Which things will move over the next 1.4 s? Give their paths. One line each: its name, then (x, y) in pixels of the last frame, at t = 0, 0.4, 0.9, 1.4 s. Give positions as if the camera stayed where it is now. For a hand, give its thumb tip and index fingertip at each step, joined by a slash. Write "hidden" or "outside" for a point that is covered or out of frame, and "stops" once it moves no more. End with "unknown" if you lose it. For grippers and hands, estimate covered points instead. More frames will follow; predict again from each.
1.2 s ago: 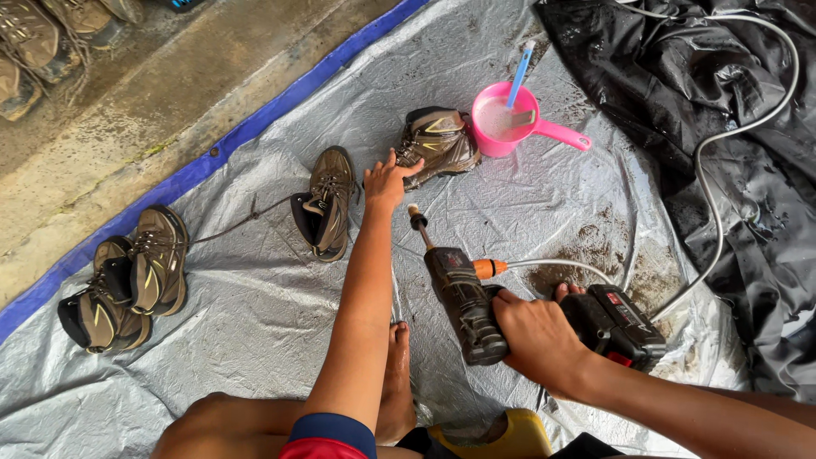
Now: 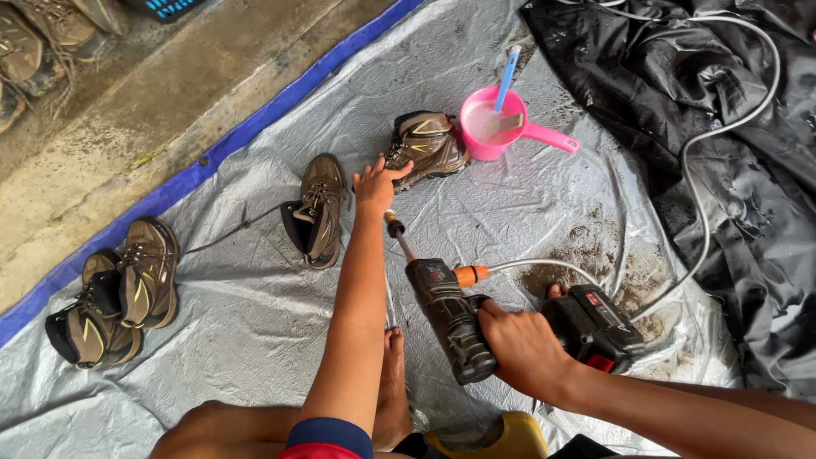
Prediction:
black cordless pressure washer gun: (454, 321) (495, 297) (479, 293) (481, 294)
right hand: (493, 343)/(492, 338) (543, 339)/(535, 316) (520, 319)/(514, 311) (530, 333)/(517, 310)

